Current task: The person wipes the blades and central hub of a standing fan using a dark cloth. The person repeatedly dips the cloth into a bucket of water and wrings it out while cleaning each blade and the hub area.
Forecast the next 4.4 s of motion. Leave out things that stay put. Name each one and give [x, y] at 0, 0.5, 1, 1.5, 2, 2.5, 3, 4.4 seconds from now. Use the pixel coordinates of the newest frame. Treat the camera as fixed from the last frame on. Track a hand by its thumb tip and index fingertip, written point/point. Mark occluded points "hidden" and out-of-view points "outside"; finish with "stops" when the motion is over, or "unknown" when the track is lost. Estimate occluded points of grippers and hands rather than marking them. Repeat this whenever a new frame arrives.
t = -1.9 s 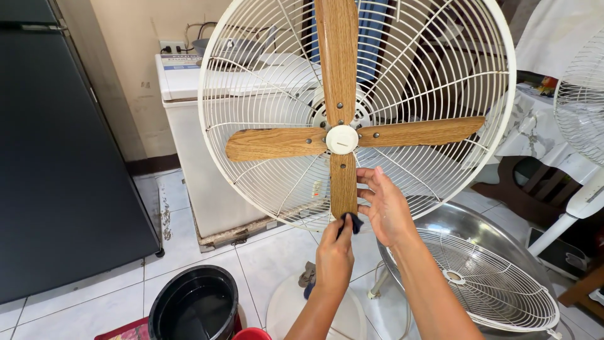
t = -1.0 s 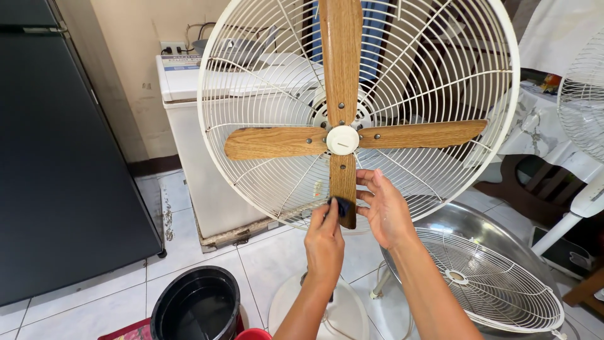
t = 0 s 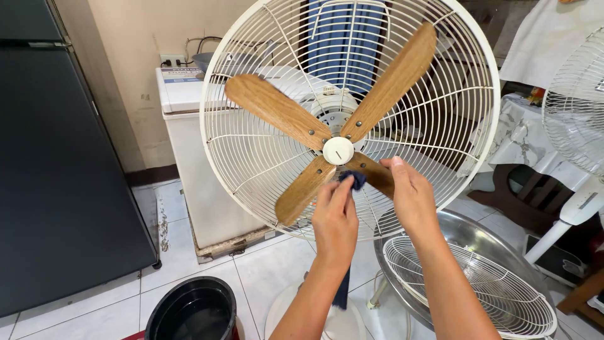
dark navy cloth: [353, 181] [355, 179] [353, 172] [334, 172] [350, 175] [350, 224] [351, 232] [345, 186]
left hand: [348, 191]/[349, 177] [350, 193]/[351, 171] [346, 192]/[347, 168] [331, 189]/[331, 167] [344, 190]/[346, 168] [342, 231]/[348, 211] [342, 244]/[348, 226] [340, 202]/[340, 183]
right hand: [399, 162]/[384, 166] [386, 174]/[362, 180] [384, 176]/[361, 181] [380, 178]/[354, 182] [377, 181]/[355, 184] stops

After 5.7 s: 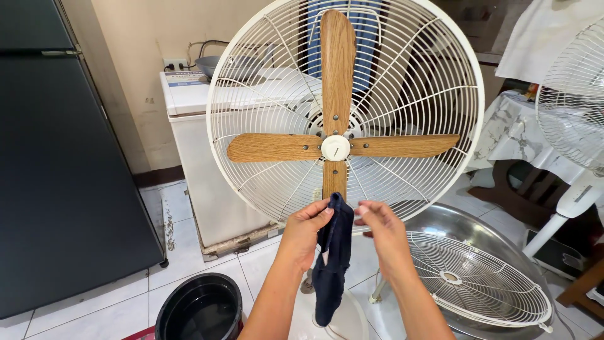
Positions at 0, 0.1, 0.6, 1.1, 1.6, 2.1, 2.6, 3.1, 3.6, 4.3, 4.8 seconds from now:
dark navy cloth: [333, 255] [336, 258] [330, 260] [351, 250] [338, 195] [343, 205] [365, 185] [341, 181] [351, 175] [368, 209] [353, 213]
left hand: [331, 209]/[336, 201] [331, 213]/[339, 203] [334, 214]/[334, 214] [334, 211]/[333, 206] [334, 157]/[323, 137] [336, 156]/[328, 144] [342, 155]/[325, 147] [338, 150]/[323, 149] [336, 150]/[324, 149] [361, 188]/[355, 185] [341, 192]/[341, 196]
right hand: [364, 210]/[360, 205] [354, 222]/[352, 215] [362, 225]/[357, 228] [389, 188]/[375, 188] [346, 166]/[341, 144] [354, 176]/[353, 160] [386, 141]/[390, 132] [357, 137]/[360, 127] [368, 125]/[371, 113] [382, 154]/[382, 143] [410, 145]/[402, 149]

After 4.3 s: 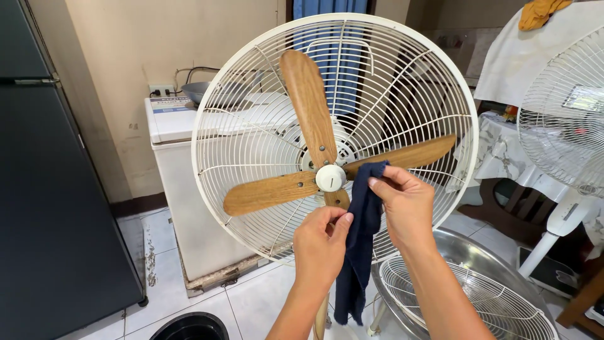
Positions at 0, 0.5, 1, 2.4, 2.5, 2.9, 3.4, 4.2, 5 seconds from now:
dark navy cloth: [360, 238] [344, 242] [330, 206] [315, 201] [317, 208] [335, 248] [337, 260] [338, 261] [330, 243]
left hand: [351, 217]/[345, 213] [330, 220]/[331, 224] [354, 221]/[342, 194] [329, 223]/[327, 198] [330, 225]/[329, 200] [344, 256]/[347, 236] [344, 274]/[346, 251] [342, 272]/[342, 250] [331, 260]/[330, 239]
right hand: [370, 180]/[370, 169] [397, 171]/[389, 174] [386, 198]/[361, 207] [376, 204]/[349, 211] [374, 205]/[348, 211] [371, 206]/[347, 213] [370, 208]/[346, 215] [369, 211]/[346, 217] [367, 211]/[344, 217]

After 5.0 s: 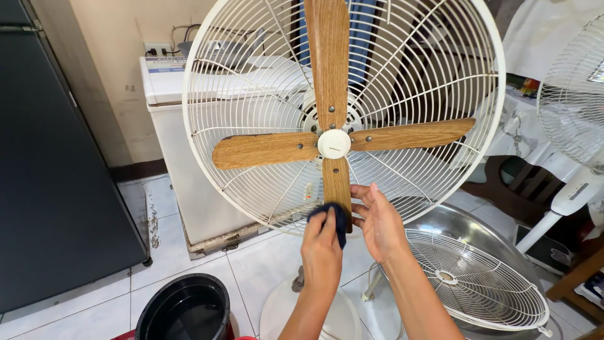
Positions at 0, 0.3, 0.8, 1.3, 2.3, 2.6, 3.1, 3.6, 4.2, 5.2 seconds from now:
dark navy cloth: [332, 217] [335, 220] [334, 208] [335, 220] [325, 189] [325, 187] [331, 188] [323, 185] [322, 186] [323, 173]
left hand: [333, 235]/[333, 213] [336, 232]/[336, 209] [337, 228]/[338, 203] [339, 230]/[341, 208] [332, 206]/[336, 178] [333, 202]/[333, 177] [340, 204]/[340, 174] [338, 199]/[338, 173] [333, 197]/[334, 173] [332, 202]/[335, 172]
right hand: [374, 185]/[349, 191] [373, 185]/[349, 190] [372, 185]/[350, 190] [373, 187]/[351, 191] [369, 189]/[346, 191] [360, 199]/[356, 185] [377, 177]/[353, 177] [364, 182]/[341, 180] [363, 183]/[340, 180] [358, 183]/[336, 180]

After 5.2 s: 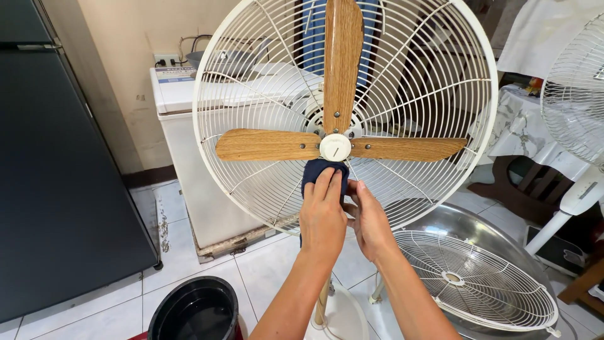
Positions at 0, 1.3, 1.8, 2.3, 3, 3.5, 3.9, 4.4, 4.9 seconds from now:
dark navy cloth: [326, 175] [317, 178] [322, 188] [319, 235] [310, 235] [318, 207] [339, 226] [347, 195] [340, 235]
left hand: [335, 203]/[338, 173] [329, 190]/[331, 166] [332, 209]/[335, 189] [326, 245]/[329, 228] [314, 242]/[317, 225] [329, 213]/[329, 194] [328, 216]/[330, 199] [350, 200]/[347, 179] [339, 242]/[343, 223]
right hand: [361, 184]/[340, 182] [360, 185]/[338, 183] [360, 183]/[339, 182] [360, 182]/[337, 183] [360, 181]/[336, 181] [356, 190]/[338, 188] [394, 167]/[403, 146] [384, 182]/[358, 184] [377, 182]/[349, 187]

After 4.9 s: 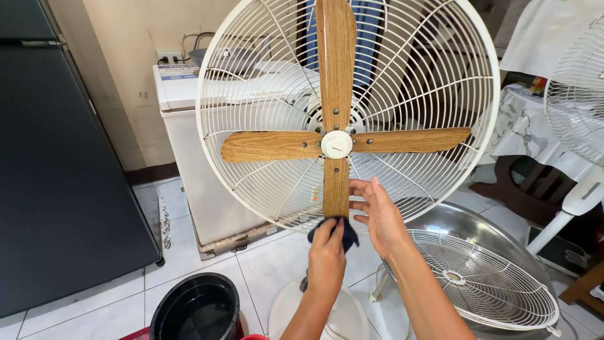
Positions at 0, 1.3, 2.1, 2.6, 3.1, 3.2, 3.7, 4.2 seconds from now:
dark navy cloth: [337, 232] [326, 177] [326, 177] [343, 228] [344, 258] [347, 250] [355, 202] [328, 204]
left hand: [336, 239]/[341, 220] [333, 189]/[334, 167] [341, 193]/[341, 170] [337, 199]/[344, 186] [333, 212]/[332, 201] [334, 211]/[333, 204] [317, 160]/[321, 140] [320, 149]/[325, 133]
right hand: [374, 180]/[346, 184] [373, 182]/[348, 185] [368, 183]/[346, 183] [382, 204]/[368, 201] [378, 219]/[374, 219] [380, 208]/[373, 214] [337, 174]/[333, 145] [338, 161]/[340, 141]

